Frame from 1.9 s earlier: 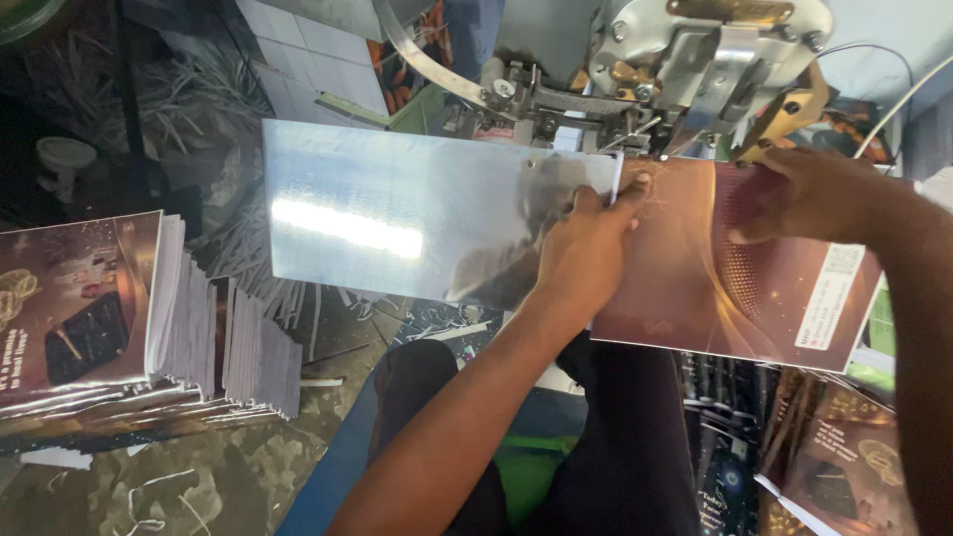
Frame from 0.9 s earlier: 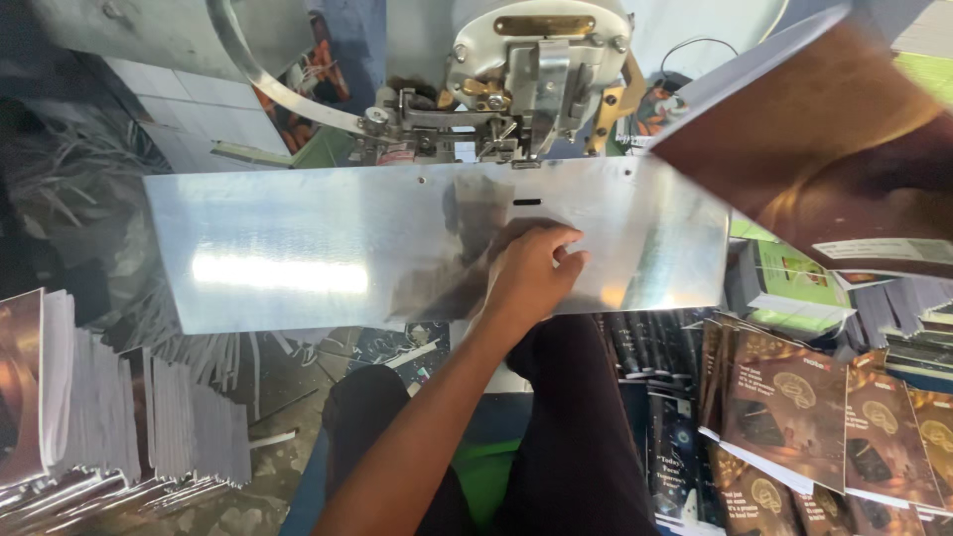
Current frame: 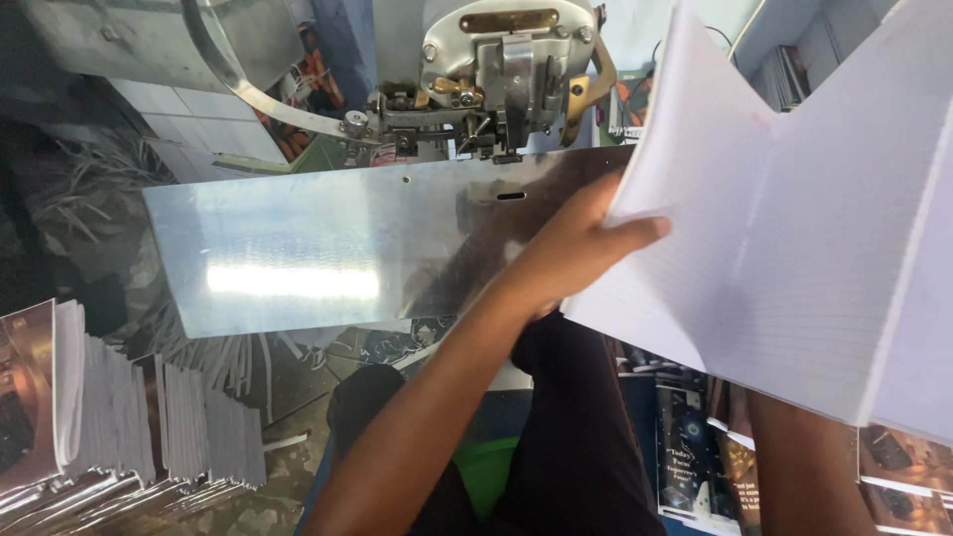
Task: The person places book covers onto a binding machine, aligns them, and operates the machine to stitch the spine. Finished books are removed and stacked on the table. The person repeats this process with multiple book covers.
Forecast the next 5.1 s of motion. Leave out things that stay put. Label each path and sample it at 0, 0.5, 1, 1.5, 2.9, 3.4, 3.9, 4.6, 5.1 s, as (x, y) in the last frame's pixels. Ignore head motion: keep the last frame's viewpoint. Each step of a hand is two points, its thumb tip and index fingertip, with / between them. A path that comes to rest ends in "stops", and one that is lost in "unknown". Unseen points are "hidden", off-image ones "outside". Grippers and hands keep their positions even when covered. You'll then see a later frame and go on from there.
brown glossy notebook: (774, 238) (754, 240) (778, 259) (724, 229) (945, 395) (911, 389) (854, 403) (758, 383) (758, 383)
left hand: (668, 228)/(666, 187) (609, 223)/(608, 191) (651, 231)/(658, 189) (661, 268)/(655, 207) (629, 261)/(630, 230) (627, 259)/(629, 230) (627, 264)/(631, 235) (561, 252)/(558, 217) (392, 247)/(370, 207)
right hand: (769, 223)/(746, 211) (777, 237)/(746, 228) (798, 247)/(765, 239) (791, 267)/(767, 251) outside (845, 400)/(874, 362) (769, 389)/(785, 368) (758, 270)/(800, 221) (589, 244)/(612, 191)

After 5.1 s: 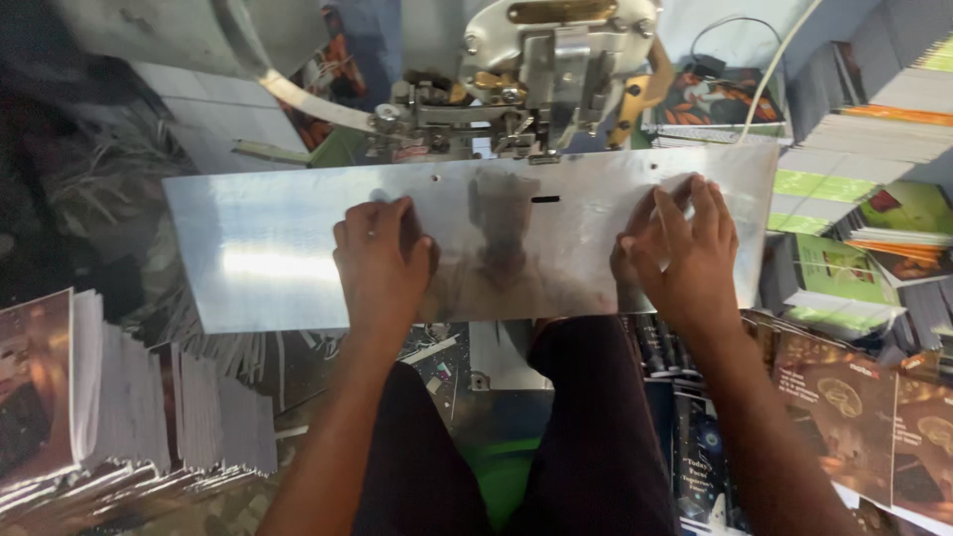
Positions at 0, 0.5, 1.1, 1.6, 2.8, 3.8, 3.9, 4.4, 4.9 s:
brown glossy notebook: (33, 387) (33, 387) (33, 387) (33, 387) outside outside outside (29, 457) (106, 426)
left hand: (426, 243)/(405, 201) (335, 244)/(332, 208) (317, 252)/(318, 217) (304, 280)/(281, 229) (63, 466)/(24, 419) (111, 493)/(84, 448) (124, 503)/(95, 458) (146, 517)/(113, 462) (63, 395)/outside
right hand: (632, 247)/(660, 191) (505, 250)/(506, 205) (375, 231)/(341, 194) (316, 226)/(316, 160) (297, 231)/(296, 170) (137, 437)/(138, 433) (136, 435)/(142, 455) (180, 429)/(181, 421) (246, 397)/(235, 373)

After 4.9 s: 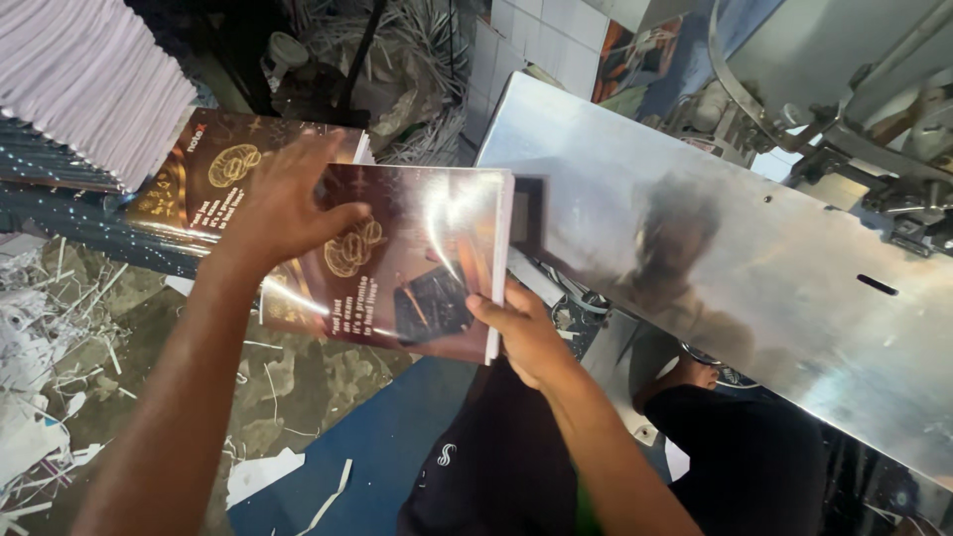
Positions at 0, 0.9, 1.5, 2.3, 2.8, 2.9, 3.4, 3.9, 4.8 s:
brown glossy notebook: (387, 261) (477, 261) (484, 250) (458, 223) (476, 123) (507, 105) (558, 149) (564, 174) (567, 166)
left hand: (359, 211)/(335, 132) (379, 173)/(374, 150) (365, 280)/(364, 258) (315, 252)/(321, 223) (233, 83)/(306, 100) (257, 37)/(327, 50) (467, 54)/(470, 57) (503, 90)/(485, 90) (500, 93)/(503, 58)
right hand: (472, 301)/(466, 272) (562, 318)/(551, 291) (588, 309)/(573, 276) (569, 355)/(564, 334) (564, 263)/(559, 239) (593, 226)/(585, 195) (667, 164)/(653, 180) (675, 167)/(689, 211) (577, 186)/(639, 125)

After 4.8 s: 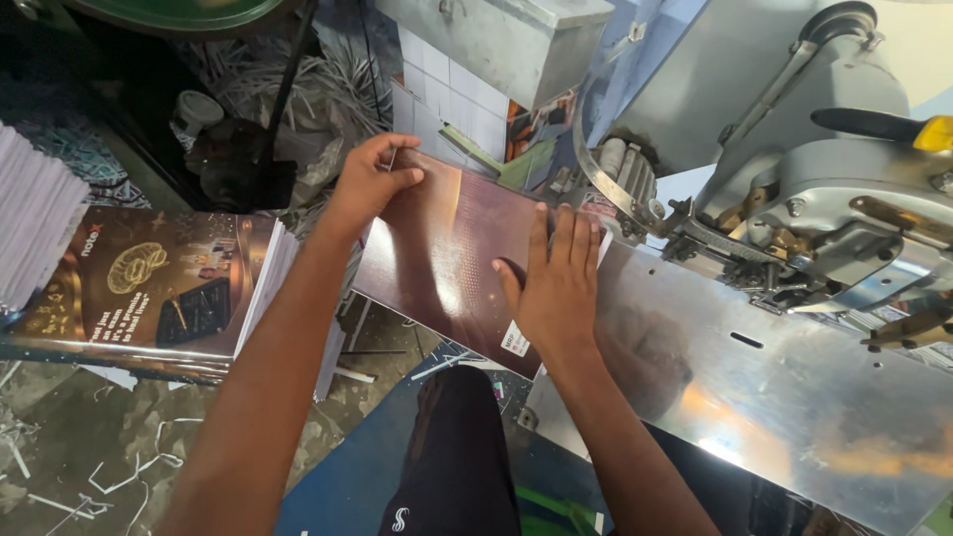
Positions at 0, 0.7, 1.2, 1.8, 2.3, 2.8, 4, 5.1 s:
brown glossy notebook: (476, 261) (492, 272) (504, 276) (512, 281) (543, 296) (584, 313) (663, 342) (683, 352)
left hand: (417, 178)/(417, 145) (434, 183)/(432, 147) (441, 191)/(417, 156) (455, 194)/(446, 159) (478, 207)/(470, 175) (521, 224)/(514, 190) (596, 252)/(588, 216) (608, 272)/(605, 244)
right hand: (496, 265)/(544, 206) (515, 271)/(563, 216) (525, 276)/(573, 219) (544, 288)/(586, 234) (605, 337)/(648, 296) (654, 355)/(704, 312) (761, 348)/(816, 313) (780, 364)/(828, 328)

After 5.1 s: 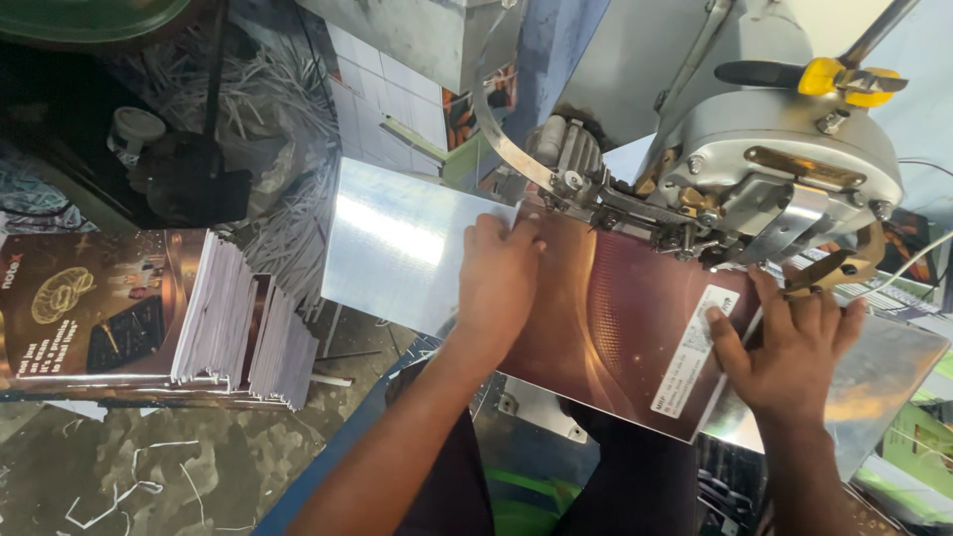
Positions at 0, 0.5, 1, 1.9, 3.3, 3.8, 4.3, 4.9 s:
brown glossy notebook: (621, 320) (670, 344) (682, 345) (756, 371) (760, 375) (829, 395) outside outside
left hand: (540, 249)/(534, 221) (592, 265)/(590, 237) (598, 267)/(595, 237) (649, 298)/(664, 262) (665, 306)/(683, 267) (733, 413)/(732, 380) outside (928, 451)/(939, 454)
right hand: (714, 320)/(756, 281) (771, 335)/(829, 296) (778, 338)/(834, 301) (707, 305)/(746, 261) (760, 333)/(790, 293) (871, 376)/(892, 294) outside outside

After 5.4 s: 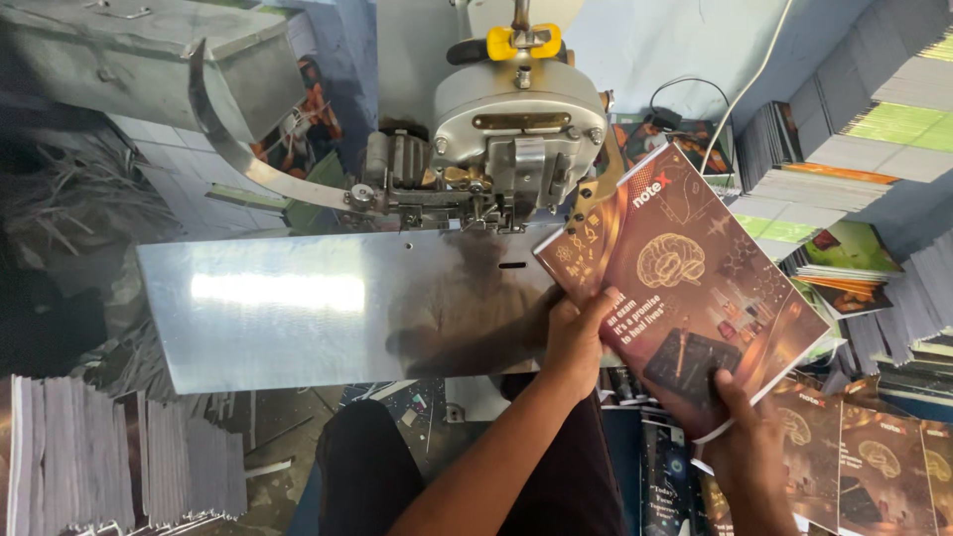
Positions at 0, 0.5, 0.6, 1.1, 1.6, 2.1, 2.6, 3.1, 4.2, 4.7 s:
brown glossy notebook: (682, 290) (701, 284) (704, 289) (827, 325) (904, 434) (898, 439) (789, 433) (789, 433) (789, 433) hidden
left hand: (613, 289)/(617, 287) (647, 310)/(643, 306) (646, 310)/(649, 309) (651, 314)/(644, 304) (647, 323)/(643, 305) (648, 326)/(641, 308) (647, 328)/(642, 307) (619, 329)/(620, 307) (265, 338)/(248, 308) (234, 349)/(208, 310)
right hand: (728, 373)/(718, 365) (709, 391)/(713, 349) (709, 385)/(705, 354) (798, 430)/(809, 401) (860, 480)/(869, 467) (868, 479)/(867, 470) (805, 502)/(775, 506) (822, 434)/(818, 424) (395, 337)/(382, 302) (259, 296)/(235, 254)

